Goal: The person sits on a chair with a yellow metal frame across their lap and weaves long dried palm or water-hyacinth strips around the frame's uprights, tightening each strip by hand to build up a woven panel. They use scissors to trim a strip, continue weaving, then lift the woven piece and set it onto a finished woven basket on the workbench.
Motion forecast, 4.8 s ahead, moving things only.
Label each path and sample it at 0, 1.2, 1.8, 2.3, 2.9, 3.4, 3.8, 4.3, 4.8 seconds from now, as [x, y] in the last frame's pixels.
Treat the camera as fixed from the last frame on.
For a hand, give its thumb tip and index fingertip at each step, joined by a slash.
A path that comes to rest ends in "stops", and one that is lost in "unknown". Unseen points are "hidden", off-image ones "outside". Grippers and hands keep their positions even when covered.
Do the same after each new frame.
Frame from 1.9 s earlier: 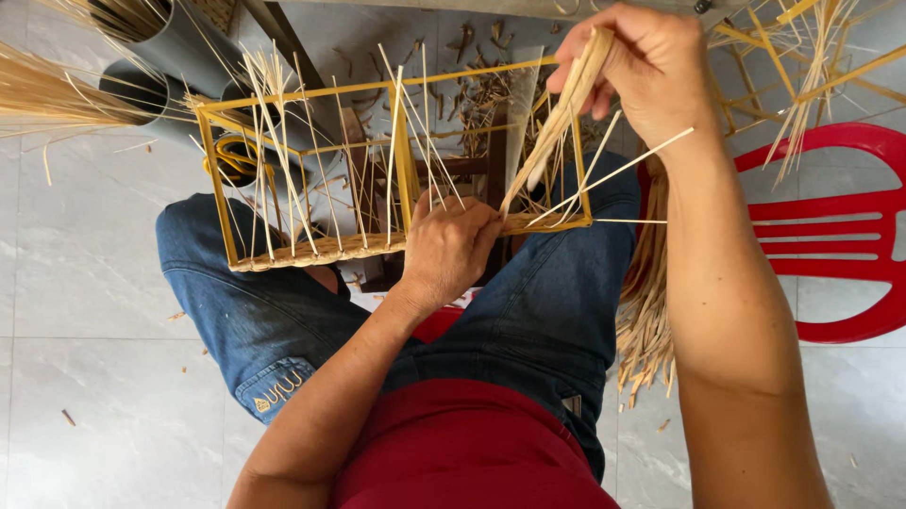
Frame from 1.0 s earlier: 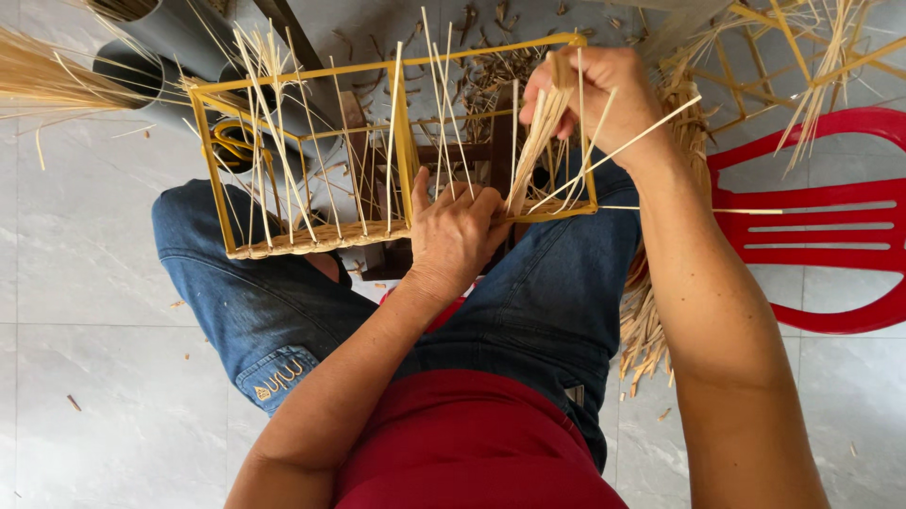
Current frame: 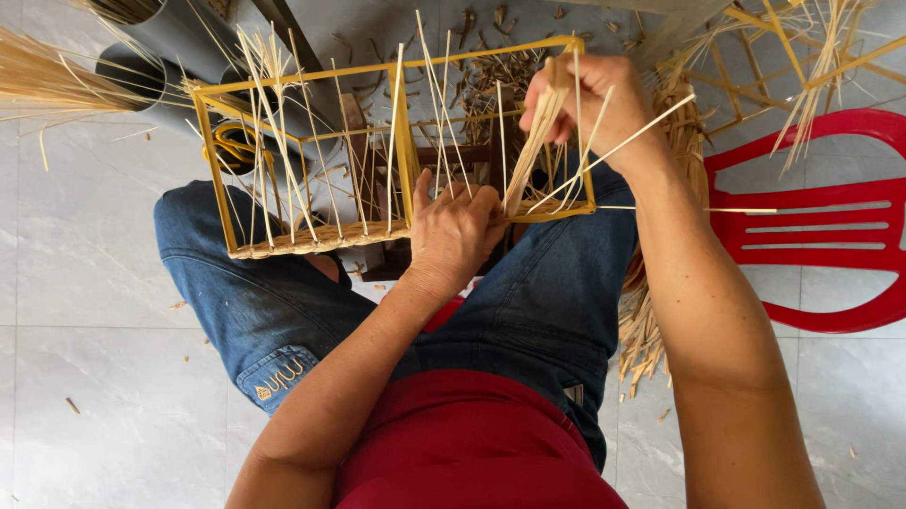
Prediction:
dried water-hyacinth strip: [549, 99] [619, 352] [524, 339] [563, 355] [509, 75] [540, 97] [565, 115] [561, 122] [542, 139]
left hand: [503, 220]/[489, 214] [508, 203]/[492, 209] [509, 203]/[496, 204] [507, 213]/[509, 209] [518, 183]/[505, 190] [514, 226]/[504, 213] [516, 223]/[502, 217] [509, 223]/[505, 205] [517, 213]/[506, 213]
right hand: [545, 69]/[534, 99] [725, 455]/[758, 468] [534, 252]/[523, 241] [542, 291]/[525, 308] [555, 160]/[544, 128] unknown

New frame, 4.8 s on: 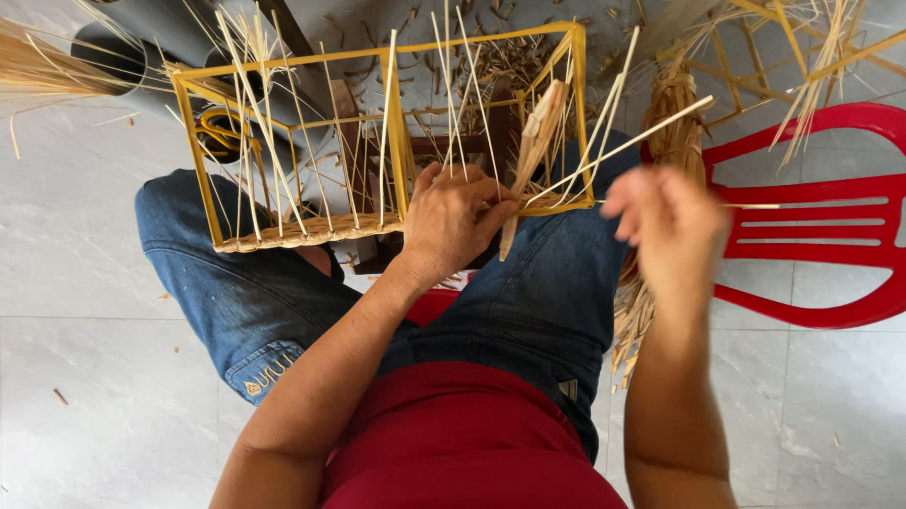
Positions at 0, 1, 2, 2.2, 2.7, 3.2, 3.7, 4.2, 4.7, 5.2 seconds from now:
dried water-hyacinth strip: [539, 130] [558, 333] [438, 151] [487, 89] [535, 96] [584, 104] [581, 121] [530, 160] [532, 154] [585, 286]
left hand: [513, 207]/[501, 207] [517, 205]/[497, 200] [517, 194]/[506, 194] [520, 189]/[510, 185] [517, 241]/[515, 200] [530, 216]/[518, 209] [523, 211]/[511, 206] [519, 222]/[508, 204] [514, 203]/[505, 200] [521, 202]/[507, 204]
right hand: [617, 176]/[601, 186] [545, 270]/[533, 292] [554, 175]/[538, 151] [536, 153]/[515, 137] unknown

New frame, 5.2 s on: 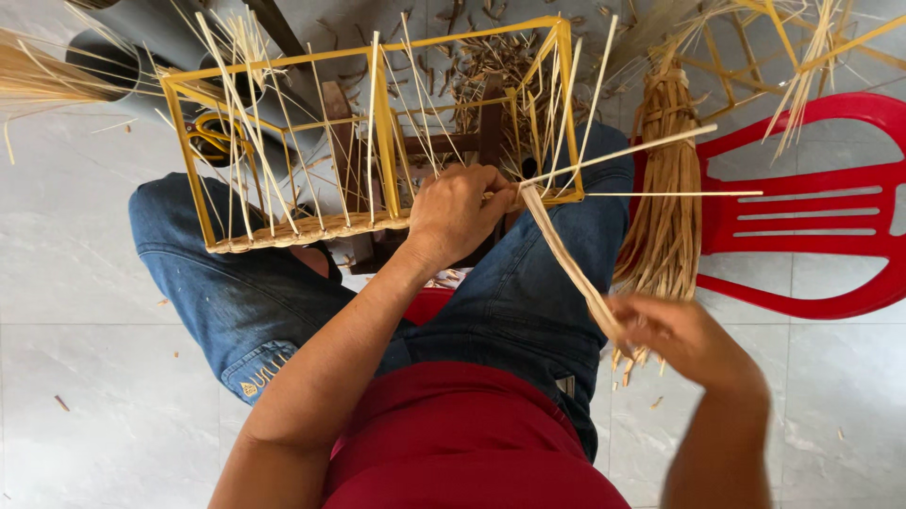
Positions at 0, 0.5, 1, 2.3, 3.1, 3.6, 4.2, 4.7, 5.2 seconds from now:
dried water-hyacinth strip: [578, 277] [537, 298] [549, 314] [585, 42] [552, 114] [537, 130] [519, 147] [570, 295] [546, 337]
left hand: [512, 194]/[498, 197] [514, 193]/[502, 190] [514, 195]/[503, 195] [525, 190]/[518, 173] [522, 212]/[508, 191] [513, 209]/[510, 193] [519, 196]/[501, 193] [521, 197]/[499, 198] [525, 198]/[507, 198]
right hand: [623, 325]/[597, 323] [551, 265]/[545, 280] [545, 277]/[538, 303] [558, 71]/[541, 66] [559, 85]/[547, 94] [545, 107]/[534, 123] [585, 150]/[577, 145] [601, 335]/[590, 345] [529, 241]/[517, 257]

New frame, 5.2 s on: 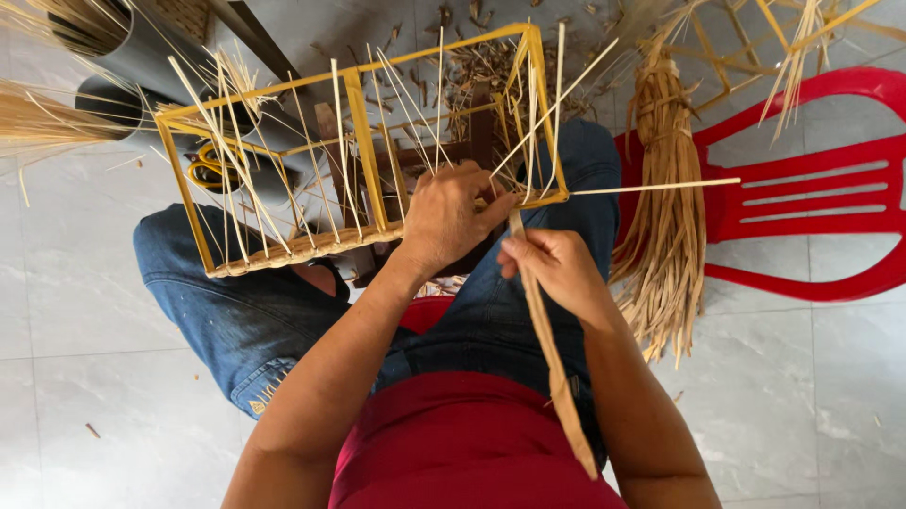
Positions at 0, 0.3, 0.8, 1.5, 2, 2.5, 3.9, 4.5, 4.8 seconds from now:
dried water-hyacinth strip: [546, 339] [597, 328] [460, 314] [502, 75] [572, 87] [540, 130] [524, 149] [578, 291] [554, 283]
left hand: [513, 200]/[495, 202] [511, 212]/[504, 208] [512, 208]/[515, 193] [504, 167]/[507, 180] [486, 187]/[455, 142] [518, 203]/[509, 197] [511, 203]/[501, 199] [516, 191]/[501, 196] [517, 191]/[502, 196]
right hand: [522, 243]/[512, 260] [563, 252]/[554, 293] [531, 210]/[538, 182] [530, 164]/[511, 151] [592, 44]/[576, 30] [549, 96]/[540, 106] [558, 160]/[558, 154] [620, 361]/[609, 368] [628, 243]/[602, 238]

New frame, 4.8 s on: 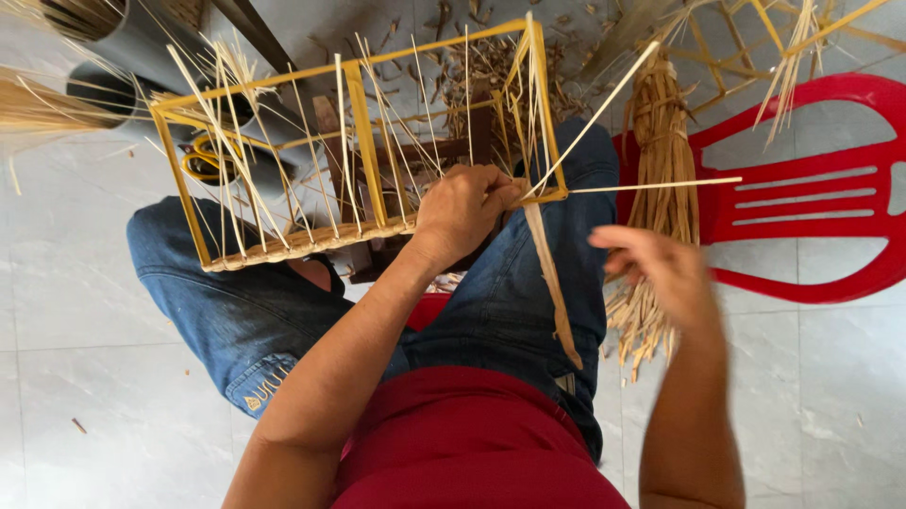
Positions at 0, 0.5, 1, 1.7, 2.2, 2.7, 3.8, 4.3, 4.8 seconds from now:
dried water-hyacinth strip: [552, 283] [566, 251] [559, 302] [530, 74] [545, 141] [534, 148] [559, 255] [510, 300] [551, 309]
left hand: [517, 190]/[502, 194] [527, 202]/[525, 195] [528, 205]/[521, 191] [533, 180]/[521, 176] [526, 211]/[512, 195] [521, 209]/[510, 187] [530, 196]/[510, 193] [531, 195]/[512, 198] [526, 216]/[530, 197]
right hand: [626, 244]/[600, 238] [568, 253]/[562, 266] [566, 191]/[544, 204] [539, 126]/[521, 116] [546, 113]/[539, 118] [541, 120]/[532, 130] [585, 305]/[581, 312] [529, 233]/[523, 243] [561, 241]/[541, 258]

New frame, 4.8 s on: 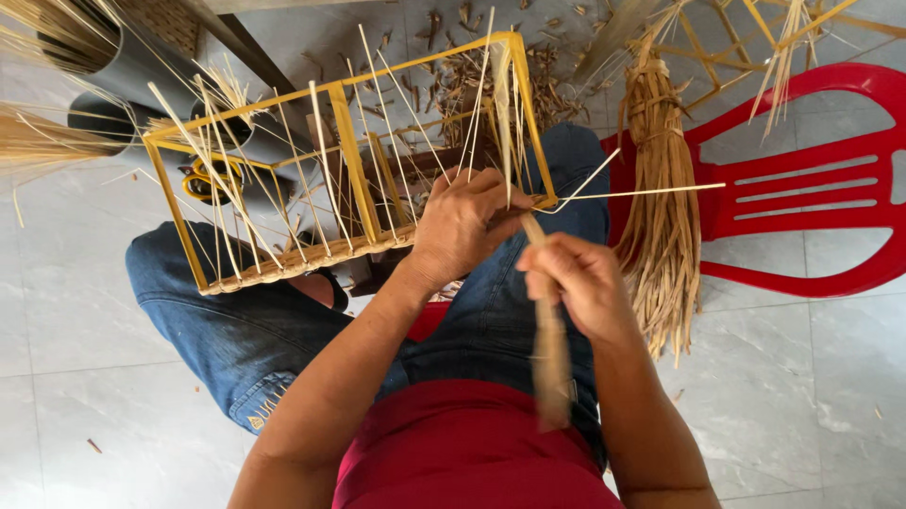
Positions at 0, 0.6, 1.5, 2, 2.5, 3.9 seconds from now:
dried water-hyacinth strip: [549, 318] [527, 85] [544, 142] [529, 149] [526, 169] [604, 279]
left hand: [520, 226]/[523, 206] [532, 181]/[519, 190] [534, 211]/[514, 200] [526, 215]/[510, 198] [522, 218]/[515, 203] [549, 199]/[534, 190]
right hand: [556, 249]/[536, 267] [547, 183]/[534, 171] [553, 117]/[545, 123] [532, 128]/[526, 138] [533, 153]/[534, 151] [575, 244]/[572, 249]

